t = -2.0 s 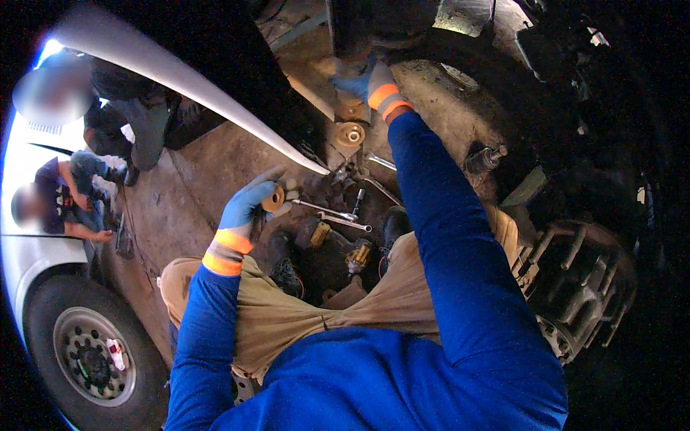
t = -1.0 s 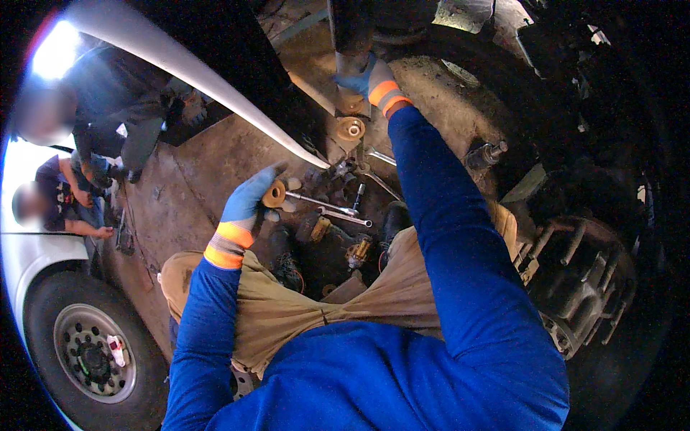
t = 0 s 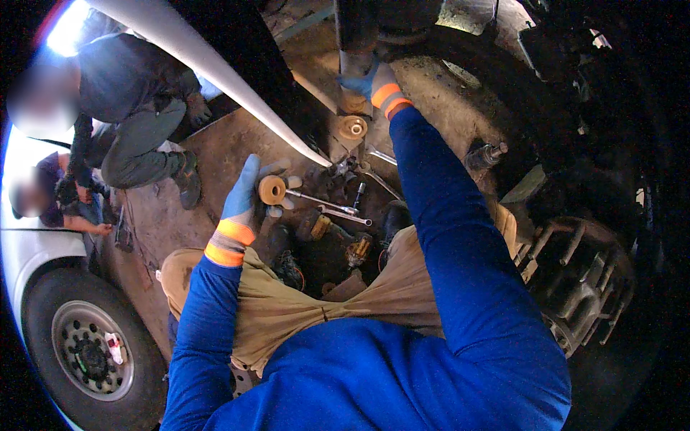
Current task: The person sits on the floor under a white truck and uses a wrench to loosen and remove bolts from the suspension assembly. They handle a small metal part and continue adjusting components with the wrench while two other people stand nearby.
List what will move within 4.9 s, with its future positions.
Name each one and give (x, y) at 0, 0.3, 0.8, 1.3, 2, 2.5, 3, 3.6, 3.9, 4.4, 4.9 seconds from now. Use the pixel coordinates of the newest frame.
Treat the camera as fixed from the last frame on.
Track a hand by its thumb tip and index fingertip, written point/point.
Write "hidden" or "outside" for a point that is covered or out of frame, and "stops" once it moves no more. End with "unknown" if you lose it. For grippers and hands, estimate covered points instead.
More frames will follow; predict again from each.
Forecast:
orange rubber bushing: (272, 190) (272, 189) (271, 189) (271, 189) (268, 190) (268, 189) (274, 188) (264, 189) (255, 186) (212, 182) (203, 179)
rusty metal washer with rubber pad: (353, 127) (353, 127) (353, 127) (353, 127) (353, 127) (353, 127) (353, 127) (353, 127) (353, 127) (373, 121) (393, 115)
left hand: (250, 156)/(288, 165) (249, 157)/(287, 164) (251, 158)/(287, 164) (252, 158)/(289, 164) (247, 159)/(285, 165) (246, 159)/(283, 165) (253, 157)/(290, 164) (242, 159)/(280, 164) (246, 158)/(270, 157) (223, 151)/(237, 142) (217, 146)/(235, 135)
right hand: (337, 79)/(349, 55) (338, 83)/(352, 63) (336, 87)/(354, 59) (339, 87)/(354, 62) (334, 84)/(341, 64) (331, 89)/(341, 65) (343, 87)/(354, 66) (334, 90)/(349, 64) (345, 94)/(370, 81) (353, 138)/(360, 117) (405, 121)/(400, 106)

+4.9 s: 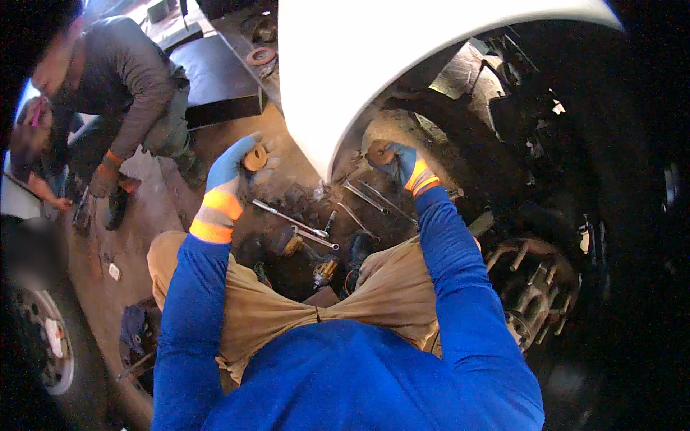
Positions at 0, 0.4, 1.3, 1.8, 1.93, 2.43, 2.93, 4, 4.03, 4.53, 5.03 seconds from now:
orange rubber bushing: (254, 157) (275, 186) (296, 269) (302, 291) (304, 295) (304, 295) hidden hidden hidden hidden hidden
orange cupped metal washer: hidden hidden hidden hidden hidden hidden hidden (283, 263) (283, 255) (286, 209) (284, 201)
rusty metal washer with rubber pad: (379, 154) (375, 194) (486, 235) (496, 239) (494, 238) (486, 239) (478, 239) (440, 188) (434, 186) (331, 167) (334, 166)
yellow and black cordless impact wrench: (309, 256) (309, 256) (309, 256) (303, 274) (288, 266) (228, 218) (220, 228) stops
left hand: (248, 140)/(262, 137) (250, 149)/(277, 164) (309, 211)/(313, 211) (307, 263)/(303, 264) (293, 256)/(289, 258) (226, 218)/(222, 217) (301, 298)/(302, 298) (285, 261)/(284, 254) (284, 251)/(284, 245) (275, 201)/(277, 200) (270, 196)/(274, 195)
right hand: (385, 161)/(383, 149) (369, 182)/(360, 186) (505, 228)/(499, 210) (514, 217)/(499, 202) (514, 220)/(500, 205) (492, 228)/(499, 215) (490, 228)/(476, 208) (437, 196)/(438, 179) (428, 191)/(427, 176) (328, 152)/(330, 155) (338, 159)/(345, 153)

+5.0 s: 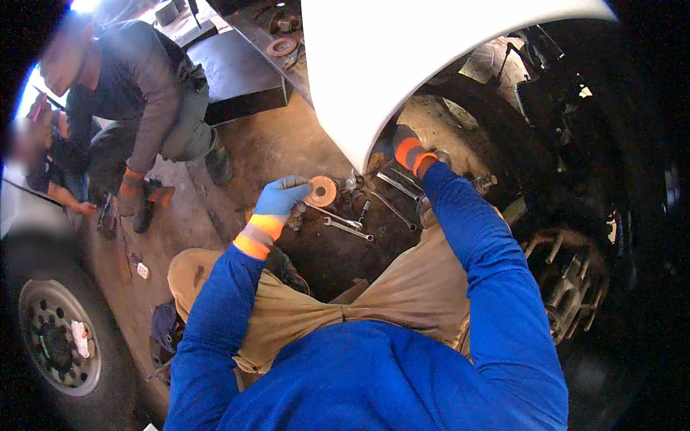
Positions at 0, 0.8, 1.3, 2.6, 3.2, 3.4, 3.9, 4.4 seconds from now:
orange rubber bushing: hidden hidden hidden (322, 196) (337, 201) (335, 202) (245, 199) (193, 198)
orange cupped metal washer: (320, 191) (314, 193) (327, 190) (351, 183) (367, 208) (357, 212) (297, 196) (242, 181)
left hand: (305, 186)/(310, 185) (300, 190)/(303, 188) (308, 187)/(316, 185) (320, 209)/(328, 181) (324, 201)/(333, 182) (334, 207)/(340, 182) (296, 164)/(299, 161) (199, 185)/(215, 183)
right hand: (372, 146)/(380, 140) (383, 140)/(391, 138) (378, 178)/(381, 171) (361, 181)/(358, 174) (354, 189)/(355, 192) (343, 196)/(350, 201) (326, 179)/(321, 177) (244, 176)/(246, 172)

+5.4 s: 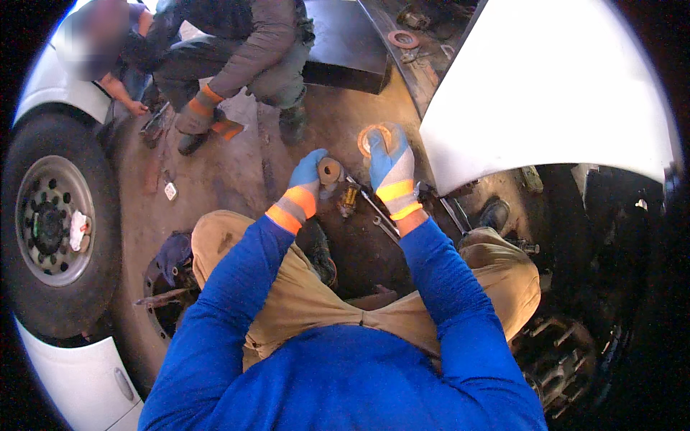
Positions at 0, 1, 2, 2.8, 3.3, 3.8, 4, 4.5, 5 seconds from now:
orange rubber bushing: (329, 170) (332, 177) (333, 182) (335, 186) (337, 175) (338, 164) (338, 160) (353, 156) (350, 155)
orange cupped metal washer: (375, 141) (375, 146) (359, 172) (355, 169) (349, 180) (362, 152) (360, 153) (357, 155) (362, 149)
left hand: (325, 150)/(334, 163) (333, 158)/(344, 174) (338, 160)/(347, 168) (342, 162)/(355, 173) (339, 164)/(354, 173) (329, 143)/(348, 160) (326, 143)/(344, 152) (327, 139)/(343, 154) (336, 155)/(339, 152)
right hand: (358, 145)/(362, 141) (363, 145)/(364, 142) (356, 167)/(357, 160) (351, 166)/(351, 163) (343, 176)/(342, 172) (372, 146)/(363, 143) (373, 149)/(364, 144) (354, 170)/(355, 150) (349, 167)/(358, 144)

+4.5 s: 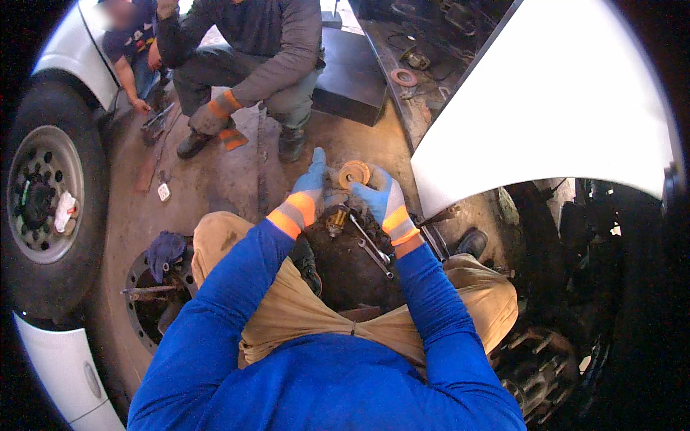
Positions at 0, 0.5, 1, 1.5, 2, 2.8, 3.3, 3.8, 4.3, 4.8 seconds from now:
orange cupped metal washer: (356, 173) (361, 169) (364, 180) (363, 176) (430, 226) (379, 246) (370, 244) (372, 246) (364, 239) (366, 239)
left hand: (330, 157)/(341, 173) (336, 172)/(339, 170) (334, 163)/(341, 169) (359, 182)/(358, 167) (416, 234)/(436, 224) (379, 260)/(376, 252) (372, 255)/(370, 249) (373, 258)/(371, 252) (365, 253)/(364, 247) (371, 253)/(368, 246)
right hand: (353, 186)/(354, 169) (348, 184)/(358, 164) (346, 186)/(357, 175) (371, 184)/(369, 172) (437, 230)/(433, 217) (417, 197)/(419, 191) (425, 193)/(426, 190) (428, 194)/(428, 190) (430, 190)/(431, 186) (432, 200)/(432, 192)

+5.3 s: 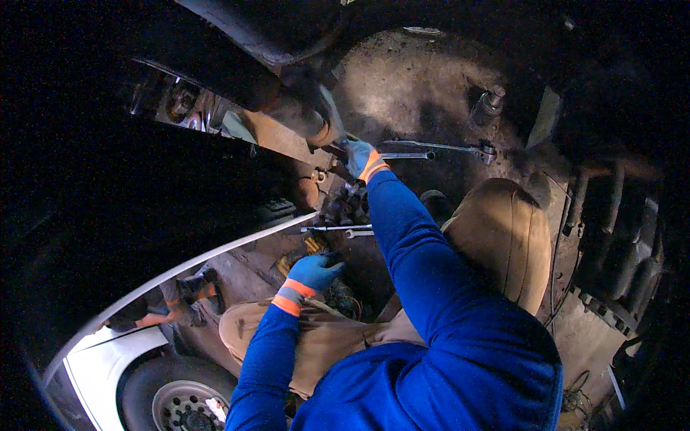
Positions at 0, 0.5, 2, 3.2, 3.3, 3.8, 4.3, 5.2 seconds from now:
orange rubber bushing: hidden hidden hidden (367, 142) (365, 127) (353, 184) (350, 151) (342, 206)
long dark metal rod: hidden hidden (347, 204) (351, 138) (342, 128) (331, 177) (325, 131) (321, 134)
left hand: (342, 267)/(338, 261) (339, 259)/(331, 258) (357, 228)/(356, 216) (349, 227)/(348, 222) (346, 231)/(347, 222) (342, 234)/(338, 234) (344, 233)/(345, 226) (331, 210)/(345, 208)
right hand: (343, 152)/(337, 144) (336, 150)/(330, 143) (341, 154)/(330, 149) (364, 151)/(360, 145) (368, 137)/(362, 131) (356, 189)/(352, 182) (354, 148)/(345, 142) (338, 223)/(336, 202)

